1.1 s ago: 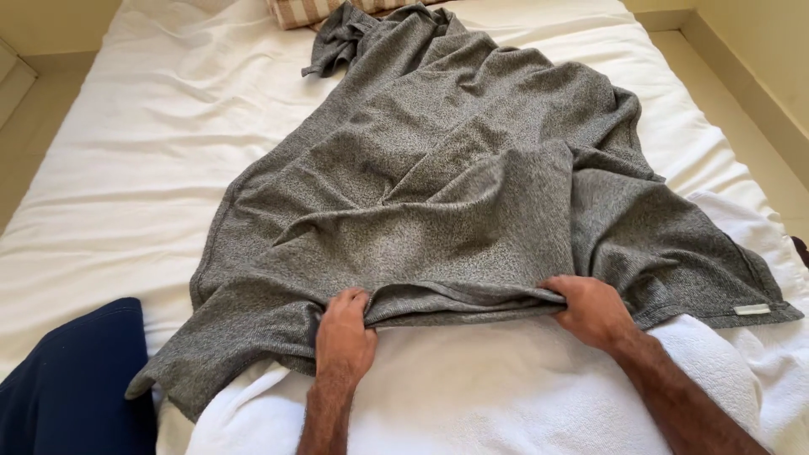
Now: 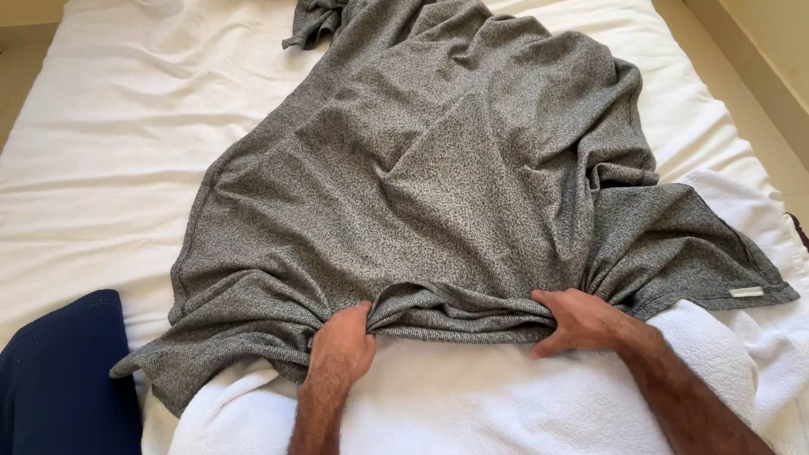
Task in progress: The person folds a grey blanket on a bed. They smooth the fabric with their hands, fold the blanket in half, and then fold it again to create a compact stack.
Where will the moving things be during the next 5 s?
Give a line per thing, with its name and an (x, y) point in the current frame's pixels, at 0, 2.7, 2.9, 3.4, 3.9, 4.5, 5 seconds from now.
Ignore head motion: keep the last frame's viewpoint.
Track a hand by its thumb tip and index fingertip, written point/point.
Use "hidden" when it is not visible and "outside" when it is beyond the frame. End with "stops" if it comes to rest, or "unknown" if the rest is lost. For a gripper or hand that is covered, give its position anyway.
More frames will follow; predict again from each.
grey speckled blanket: (436, 177) (459, 241) (467, 246) (460, 244) stops
left hand: (367, 338)/(364, 310) (272, 419)/(264, 352) (441, 339)/(436, 287) (434, 302)/(408, 267) (398, 278)/(361, 256) (444, 291)/(427, 256) (399, 277)/(362, 255)
right hand: (532, 357)/(538, 295) (744, 436)/(743, 365) (528, 358)/(511, 298) (488, 310)/(499, 265) (497, 287)/(522, 249) (457, 302)/(460, 254) (478, 280)/(500, 240)

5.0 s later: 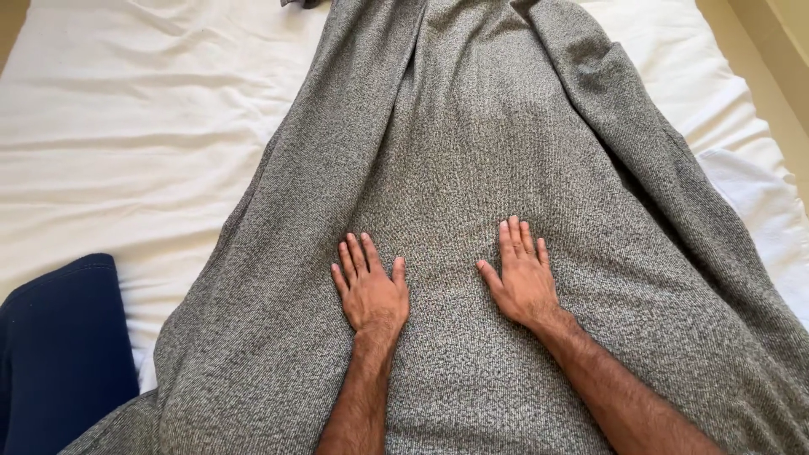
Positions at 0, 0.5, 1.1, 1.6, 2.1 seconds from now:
left hand: (398, 259)/(360, 235) (449, 297)/(429, 261) (380, 308)/(342, 271) (459, 352)/(444, 304) (383, 317)/(341, 286)
right hand: (480, 263)/(504, 223) (460, 311)/(462, 269) (503, 296)/(532, 254) (469, 353)/(472, 304) (507, 327)/(538, 283)

